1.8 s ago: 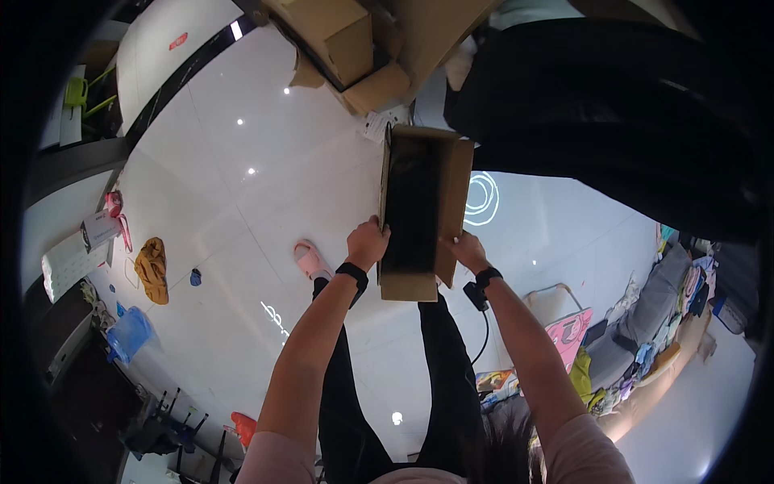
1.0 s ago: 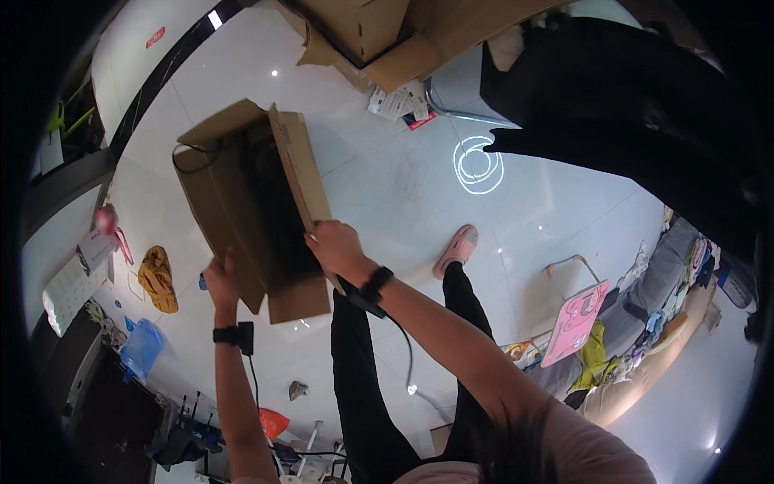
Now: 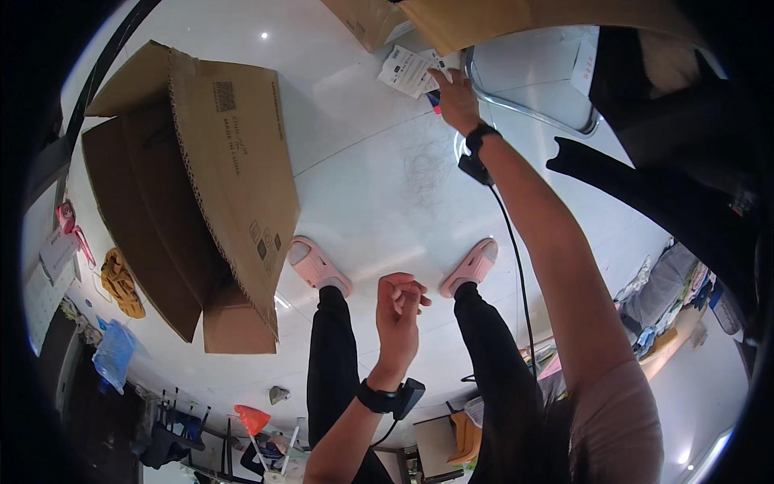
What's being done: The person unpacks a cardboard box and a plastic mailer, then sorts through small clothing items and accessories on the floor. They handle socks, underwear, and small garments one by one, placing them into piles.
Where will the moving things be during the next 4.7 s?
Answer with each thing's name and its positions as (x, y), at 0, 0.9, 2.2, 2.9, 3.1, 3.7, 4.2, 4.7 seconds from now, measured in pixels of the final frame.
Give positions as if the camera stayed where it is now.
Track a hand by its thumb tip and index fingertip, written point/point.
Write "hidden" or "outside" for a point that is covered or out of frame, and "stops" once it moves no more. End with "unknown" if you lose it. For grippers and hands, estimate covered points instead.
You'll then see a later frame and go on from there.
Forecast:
bunch of white and red packaging cards: (412, 73) (396, 159) (386, 172) (379, 174) (399, 176) (392, 187) (412, 197) (419, 214)
left hand: (416, 289)/(411, 280) (411, 270)/(412, 260) (416, 264)/(417, 255) (417, 259)/(417, 249) (418, 259)/(418, 249) (381, 223)/(363, 218) (400, 201)/(384, 172) (416, 223)/(386, 202)
right hand: (442, 92)/(428, 71) (395, 175)/(411, 118) (392, 194)/(420, 141) (388, 191)/(412, 171) (402, 191)/(425, 189) (439, 266)/(443, 265) (406, 221)/(403, 222) (418, 235)/(415, 232)

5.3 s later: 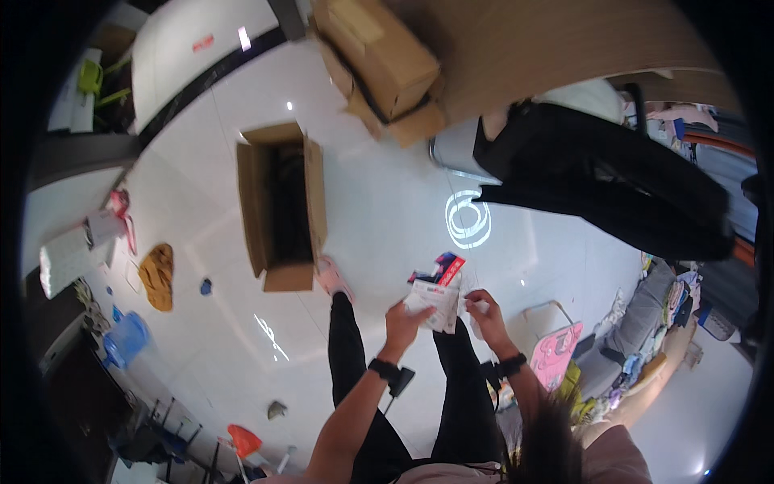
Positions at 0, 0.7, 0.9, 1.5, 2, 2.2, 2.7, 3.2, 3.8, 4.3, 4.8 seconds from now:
bunch of white and red packaging cards: (435, 295) (602, 368) (644, 366) (691, 339) (708, 313) (710, 289) (713, 229) (727, 208) (740, 204) (735, 198) hidden
white plastic mailer with black lining: hidden (622, 143) (622, 143) (622, 143) (622, 143) (622, 143) (619, 136) (662, 134) (708, 188) (722, 190) (725, 173)
left hand: (433, 307)/(425, 297) (530, 357)/(529, 338) (589, 352)/(588, 336) (670, 310)/(659, 308) (669, 226)/(663, 230) (649, 183)/(643, 185) (623, 130)/(617, 132) (668, 149)/(664, 147) (714, 181)/(711, 178) (730, 181)/(729, 182) (731, 173)/(730, 173)
right hand: (468, 301)/(465, 297) (559, 358)/(548, 346) (608, 362)/(601, 348) (659, 334)/(658, 328) (680, 317)/(677, 314) (685, 294)/(682, 291) (693, 245)/(689, 243) (711, 215)/(707, 214) (729, 203)/(727, 201) (723, 199)/(724, 197) (725, 181)/(724, 179)

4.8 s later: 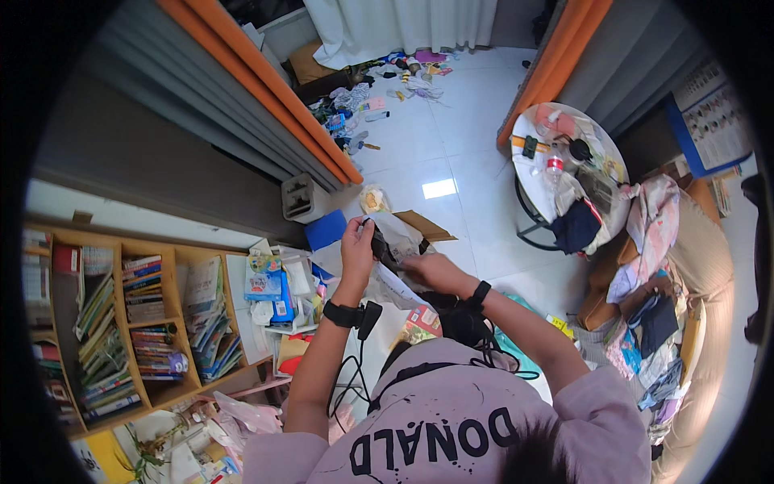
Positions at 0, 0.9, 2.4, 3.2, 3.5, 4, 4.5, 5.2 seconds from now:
white plastic mailer with black lining: (385, 257) (401, 97) (365, 83) (365, 84) (363, 88) stops
left hand: (369, 223)/(373, 222) (374, 88)/(369, 93) (349, 84)/(347, 86) (350, 83)/(349, 85) (349, 89)/(348, 92) (346, 113)/(347, 110) (338, 90)/(336, 89) (364, 90)/(365, 90)
right hand: (412, 276)/(407, 267) (425, 71)/(420, 69) (399, 96)/(403, 97) (365, 65)/(369, 68) (370, 81)/(369, 81) (373, 78)/(371, 77) (369, 81)/(363, 82) (373, 84)/(369, 82)

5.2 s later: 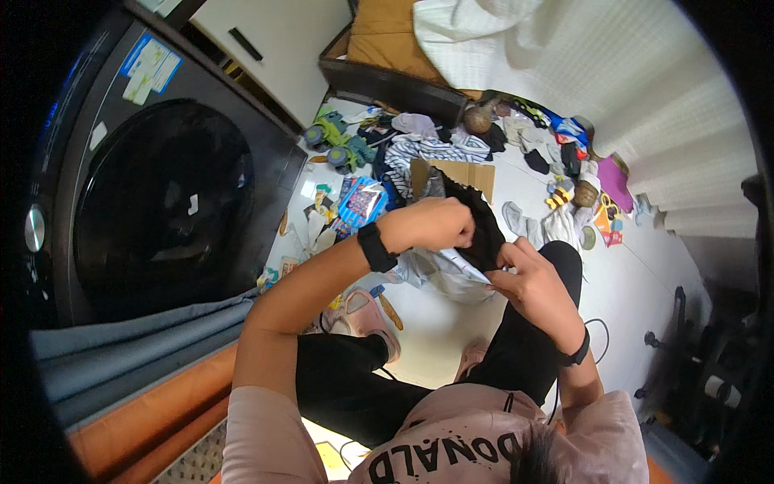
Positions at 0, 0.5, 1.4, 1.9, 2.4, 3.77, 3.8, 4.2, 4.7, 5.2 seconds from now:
white plastic mailer with black lining: (457, 232) (450, 227) (421, 204) (427, 213) (454, 212) (448, 186) (449, 184) (476, 188) (468, 215) (532, 164)
green leaf: hidden hidden hidden hidden (370, 131) (375, 116) (375, 115) (447, 92) hidden hidden
left hand: (463, 244)/(465, 240) (311, 167)/(315, 169) (334, 181)/(331, 173) (403, 183)/(420, 181) (418, 272)/(414, 255) (378, 128)/(375, 124) (376, 125)/(373, 122) (422, 101)/(433, 96) (441, 259)/(443, 237) (484, 140)/(509, 137)
right hand: (497, 292)/(492, 280) (508, 265)/(503, 254) (473, 259)/(462, 240) (472, 255)/(451, 239) (487, 264)/(500, 251) (492, 237)/(486, 207) (494, 232)/(489, 200) (520, 176)/(518, 163) (496, 191)/(512, 201) (631, 164)/(631, 154)

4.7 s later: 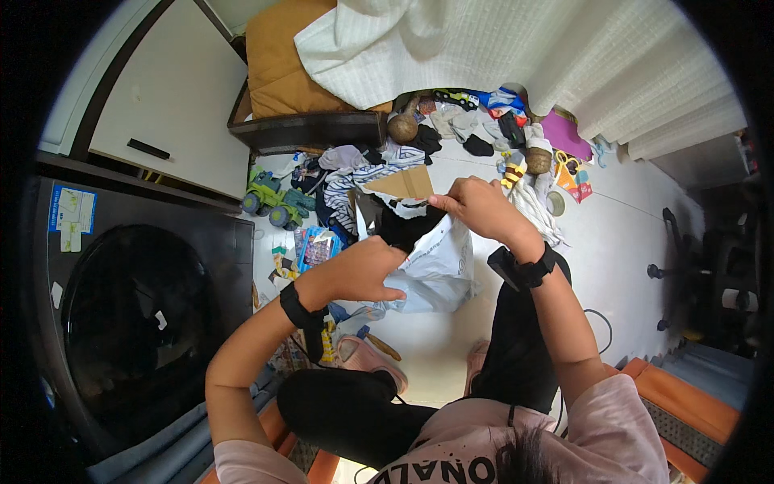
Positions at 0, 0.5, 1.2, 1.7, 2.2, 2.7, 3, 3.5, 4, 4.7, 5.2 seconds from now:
white plastic mailer with black lining: (414, 242) (450, 177) (444, 161) (415, 155) (418, 163) (429, 161) (442, 168) (417, 151) (416, 158) (406, 162) (408, 158)
small colorful card packet: hidden hidden (399, 227) (399, 227) (399, 230) (403, 238) (408, 175) hidden hidden hidden hidden
small lilac garment: (342, 157) (342, 157) (342, 157) (342, 157) (342, 157) (342, 157) (342, 157) (342, 157) (342, 157) (365, 193) (343, 185)
long brown dried leaf: hidden hidden hidden hidden hidden hidden hidden hidden hidden (336, 169) (333, 144)
left hand: (401, 297)/(396, 274) (390, 171)/(415, 157) (387, 170)/(403, 170) (393, 223)/(398, 207) (392, 244)/(399, 217) (419, 250)/(410, 220) (430, 191)/(409, 159) (383, 146)/(369, 121) (326, 158)/(321, 156) (364, 176)/(360, 177) (337, 166)/(331, 159)
right hand: (435, 205)/(457, 207) (569, 128)/(566, 116) (473, 205)/(471, 195) (448, 174)/(451, 170) (455, 187)/(455, 174) (462, 188)/(464, 176) (452, 204)/(461, 197) (449, 194)/(456, 187) (452, 187)/(460, 174) (446, 192)/(459, 183) (448, 176)/(461, 172)

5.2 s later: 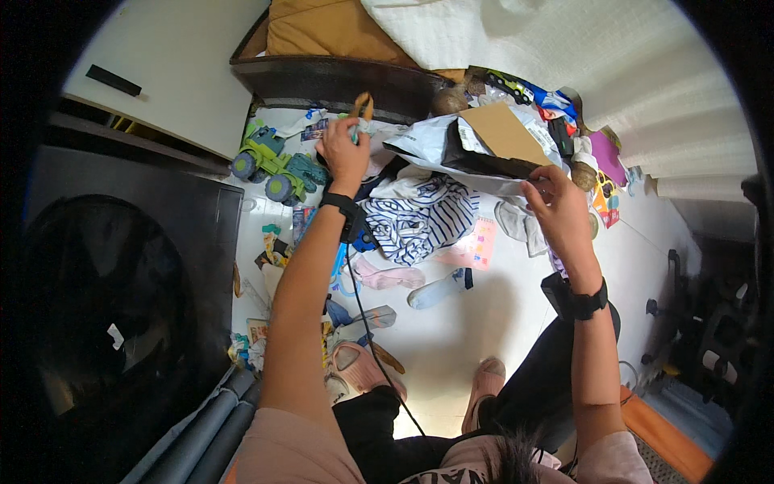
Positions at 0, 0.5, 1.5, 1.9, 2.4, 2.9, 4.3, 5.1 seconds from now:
white plastic mailer with black lining: (474, 148) (477, 173) (477, 163) (468, 163) (462, 159) (466, 157) stops
long brown dried leaf: (362, 106) (491, 192) (470, 190) hidden hidden hidden hidden hidden
small printed wrapper: (314, 129) (314, 129) (314, 129) (314, 129) (314, 129) (314, 129) (316, 131) (395, 107)
left hand: (363, 134)/(357, 124) (471, 212)/(469, 200) (458, 176)/(459, 148) (388, 127)/(386, 119) (369, 138)/(354, 122) (377, 135)/(361, 125) (352, 143)/(328, 135) (386, 117)/(392, 109)
right hand: (523, 183)/(535, 181) (499, 202)/(509, 198) (533, 203)/(536, 190) (526, 218)/(532, 192) (527, 219)/(542, 184) (538, 222)/(555, 189) (539, 211)/(556, 177) (530, 204)/(546, 169)

